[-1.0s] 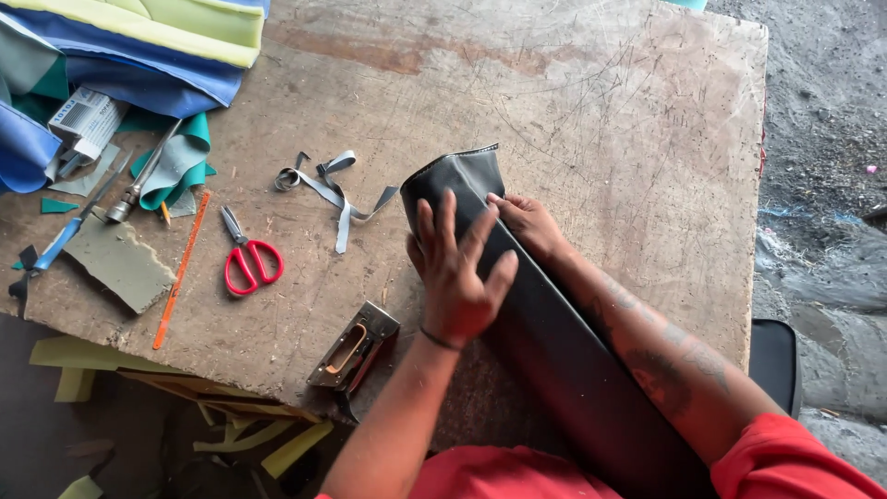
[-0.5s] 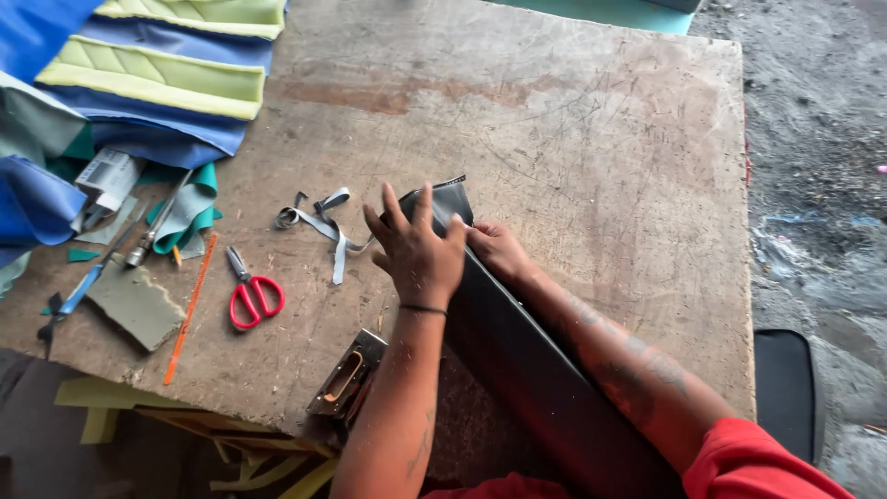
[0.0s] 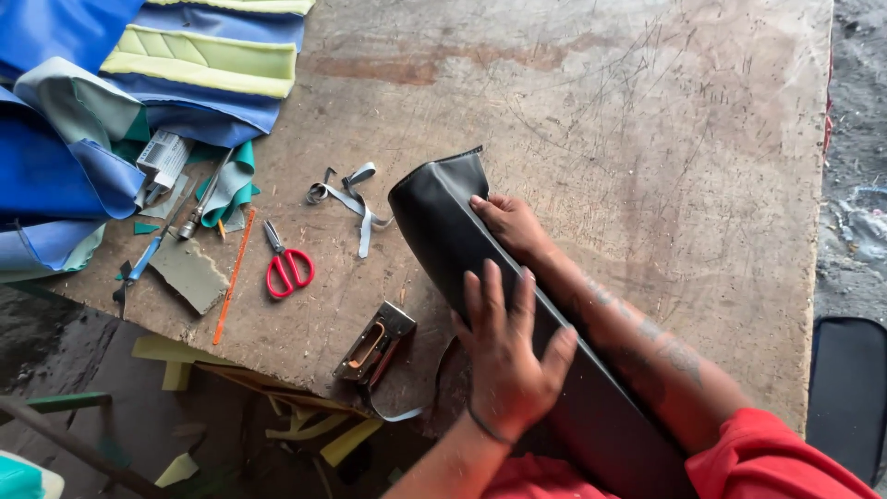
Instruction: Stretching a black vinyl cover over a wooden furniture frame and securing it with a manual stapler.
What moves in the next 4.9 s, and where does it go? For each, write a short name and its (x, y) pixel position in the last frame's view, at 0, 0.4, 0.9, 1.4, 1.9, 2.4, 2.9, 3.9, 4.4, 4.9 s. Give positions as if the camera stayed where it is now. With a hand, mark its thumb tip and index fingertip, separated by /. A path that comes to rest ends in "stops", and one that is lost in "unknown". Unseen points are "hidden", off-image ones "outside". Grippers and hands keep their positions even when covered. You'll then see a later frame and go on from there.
wooden frame with black vinyl cover: (547, 340) (547, 353) (531, 357) (544, 407) (496, 422) (494, 425) (509, 423) (514, 428) stops
chrome manual staple gun: (376, 348) (376, 348) (376, 348) (360, 355) (276, 357) (304, 331) (310, 360) (312, 363) (315, 375) (328, 391)
left hand: (572, 335)/(526, 274) (456, 170)/(437, 149) (381, 250)/(371, 243) (362, 396)/(359, 364) (290, 395)/(300, 381) (302, 351)/(299, 345) (312, 383)/(321, 372) (307, 389)/(304, 376) (307, 398)/(297, 390) (326, 417)/(320, 405)
right hand: (471, 198)/(476, 222) (469, 201)/(472, 223) (460, 203)/(462, 227) (405, 252)/(413, 273) (357, 320)/(375, 318) (352, 319)/(366, 315) stops

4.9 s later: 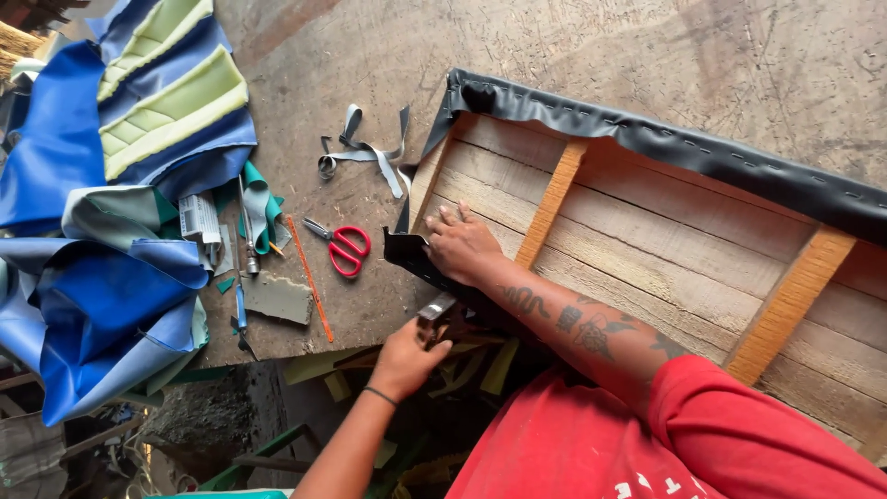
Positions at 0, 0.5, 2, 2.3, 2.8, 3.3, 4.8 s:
wooden frame with black vinyl cover: (642, 256) (641, 253) (638, 250) (638, 245) (652, 241) (667, 243) (667, 243)
chrome manual staple gun: (434, 319) (451, 327) (497, 360) (503, 361) (400, 338) (336, 336) (508, 209)
left hand: (448, 344)/(438, 337) (458, 348)/(453, 344) (497, 384)/(495, 377) (512, 386)/(493, 384) (417, 351)/(414, 352) (340, 320)/(357, 342) (297, 295)/(307, 287)
right hand: (426, 251)/(433, 240) (425, 250)/(433, 239) (417, 251)/(426, 243) (419, 247)/(427, 237) (430, 260)/(438, 250) (399, 348)/(390, 306) (579, 265)/(574, 221)

